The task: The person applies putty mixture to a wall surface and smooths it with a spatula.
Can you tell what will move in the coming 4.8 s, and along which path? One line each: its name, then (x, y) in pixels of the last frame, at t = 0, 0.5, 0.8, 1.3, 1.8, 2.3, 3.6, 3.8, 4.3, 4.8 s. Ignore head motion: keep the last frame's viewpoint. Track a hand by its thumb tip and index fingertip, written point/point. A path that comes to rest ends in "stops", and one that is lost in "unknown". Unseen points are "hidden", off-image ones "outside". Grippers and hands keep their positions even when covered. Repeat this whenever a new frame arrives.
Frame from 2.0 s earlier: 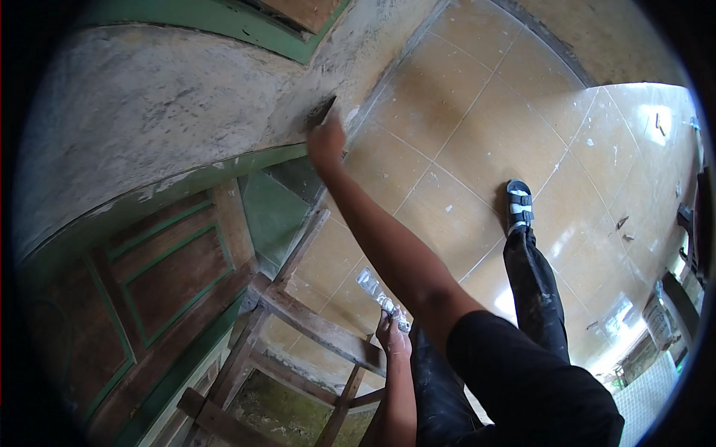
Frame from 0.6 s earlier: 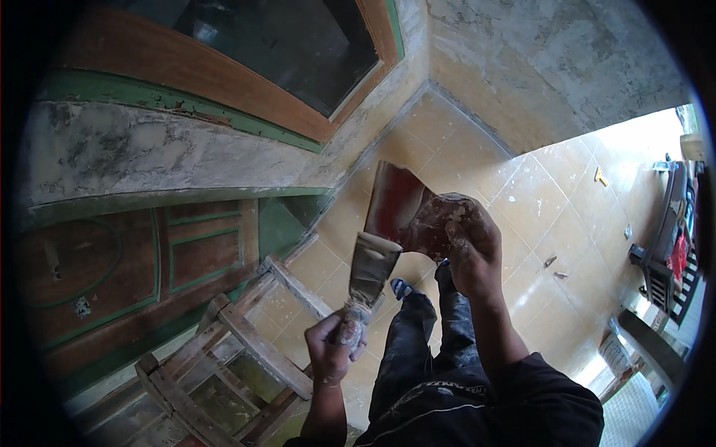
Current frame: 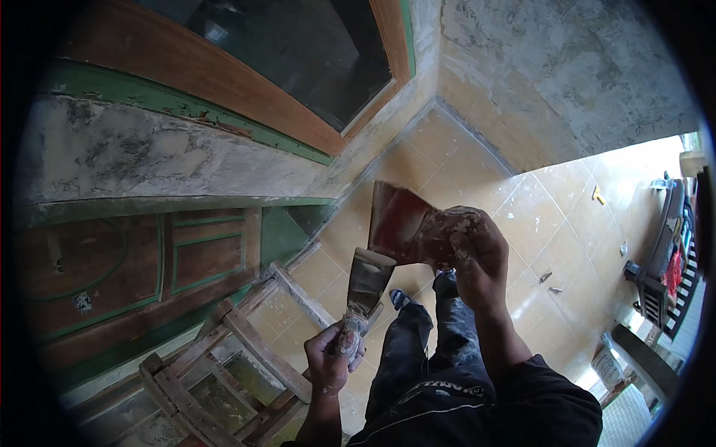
wide red plastic scraper: (407, 227) (412, 229) (434, 252) (466, 266) (457, 273) (460, 267) (339, 193) (326, 186) (316, 201) (327, 183)
narrow metal putty knife: (360, 307) (383, 302) (389, 278) (422, 285) (385, 294) (357, 292) (349, 272) (347, 279) (353, 289) (358, 292)
left hand: (352, 332)/(360, 326) (377, 329)/(383, 323) (382, 310)/(392, 302) (415, 318)/(420, 311) (378, 327)/(385, 319) (327, 303)/(345, 297) (357, 292)/(357, 290) (350, 294)/(350, 292) (351, 305)/(352, 304) (351, 307)/(352, 306)
right hand: (456, 240)/(447, 221) (465, 240)/(454, 224) (473, 256)/(464, 243) (491, 267)/(481, 251) (499, 270)/(492, 257) (494, 238)/(481, 228) (334, 207)/(338, 197) (317, 203)/(324, 192) (312, 219)/(315, 209) (317, 201)/(323, 190)

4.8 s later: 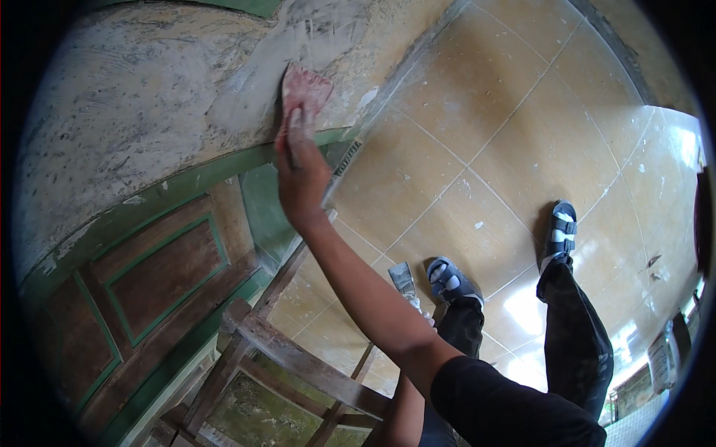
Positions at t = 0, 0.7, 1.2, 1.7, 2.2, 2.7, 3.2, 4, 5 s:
wide red plastic scraper: (304, 95) (322, 242) (633, 382) hidden hidden outside hidden hidden hidden
narrow metal putty knife: (408, 292) (435, 315) (464, 382) outside outside outside hidden hidden hidden
left hand: (398, 321)/(399, 315) (430, 338)/(432, 331) (465, 400)/(469, 389) outside outside outside unknown
right hand: (287, 148)/(296, 116) (334, 297)/(337, 265) (647, 379)/(640, 388) unknown

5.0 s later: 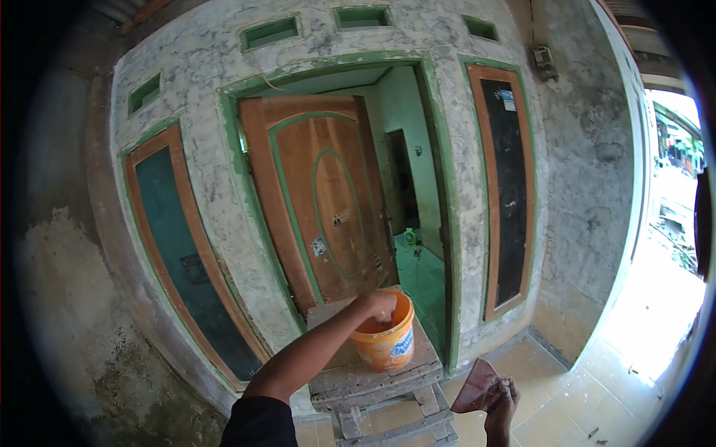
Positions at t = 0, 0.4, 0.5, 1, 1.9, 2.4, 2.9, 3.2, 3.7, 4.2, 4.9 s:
wide red plastic scraper: (478, 388) (482, 397) (484, 397) (486, 403) (452, 413) (499, 404) (538, 378) (565, 373) (570, 337) (535, 203) (453, 61)
narrow metal putty knife: (383, 318) (381, 316) (381, 312) (354, 325) (406, 413) (425, 425) (469, 403) (497, 402) (503, 379) (484, 316) hidden
left hand: (386, 321)/(384, 317) (384, 317)/(383, 310) (378, 312)/(375, 307) (344, 336)/(339, 334) (384, 422)/(387, 413) (399, 428)/(410, 424) (460, 417)/(460, 417) (489, 408)/(483, 418) (494, 386)/(500, 391) (481, 321)/(485, 321) (449, 273)/(450, 274)
right hand: (504, 382)/(502, 387) (510, 390)/(508, 397) (511, 392)/(508, 398) (510, 398)/(509, 404) (488, 401)/(467, 398) (525, 387)/(515, 389) (563, 364)/(554, 366) (582, 356)/(574, 358) (584, 333)/(574, 332) (548, 210)/(543, 206) (452, 69)/(450, 63)

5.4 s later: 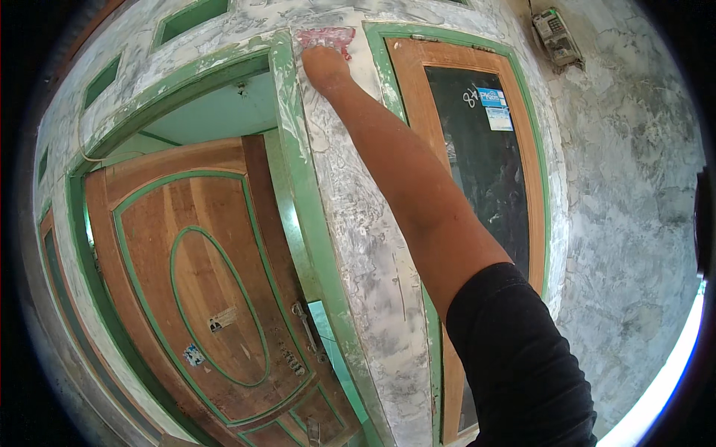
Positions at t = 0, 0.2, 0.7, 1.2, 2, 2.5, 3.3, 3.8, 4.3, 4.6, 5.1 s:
wide red plastic scraper: (327, 41) (327, 59) (325, 39) (346, 80) (400, 343) (468, 442) hidden hidden hidden hidden hidden
right hand: (313, 65)/(312, 65) (310, 86)/(310, 87) (321, 55)/(319, 55) (355, 101)/(337, 72) (424, 360)/(417, 340) outside/(491, 433) unknown

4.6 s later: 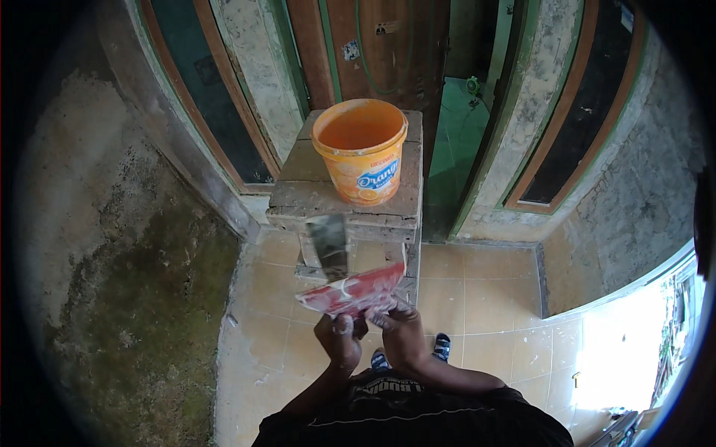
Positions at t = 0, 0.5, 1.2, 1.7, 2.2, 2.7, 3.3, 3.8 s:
wide red plastic scraper: (356, 292) (336, 282) (232, 197) (220, 168) (228, 155) (235, 158) (245, 159) (242, 167)
narrow metal putty knife: (335, 268) (340, 236) (423, 97) (368, 150) (363, 134) (354, 136) (353, 145) (408, 137)
left hand: (341, 317)/(352, 302) (308, 298)/(325, 283) (222, 219)/(221, 209) (211, 187)/(210, 181) (217, 172)/(219, 165) (219, 168)/(224, 164) (235, 160)/(242, 153) (226, 174)/(233, 164)
right hand: (370, 314)/(370, 297) (328, 313)/(335, 273) (450, 114)/(448, 95) (395, 126)/(390, 131) (389, 138)/(390, 135) (375, 145)/(374, 139) (370, 152)/(364, 148) (444, 132)/(438, 133)

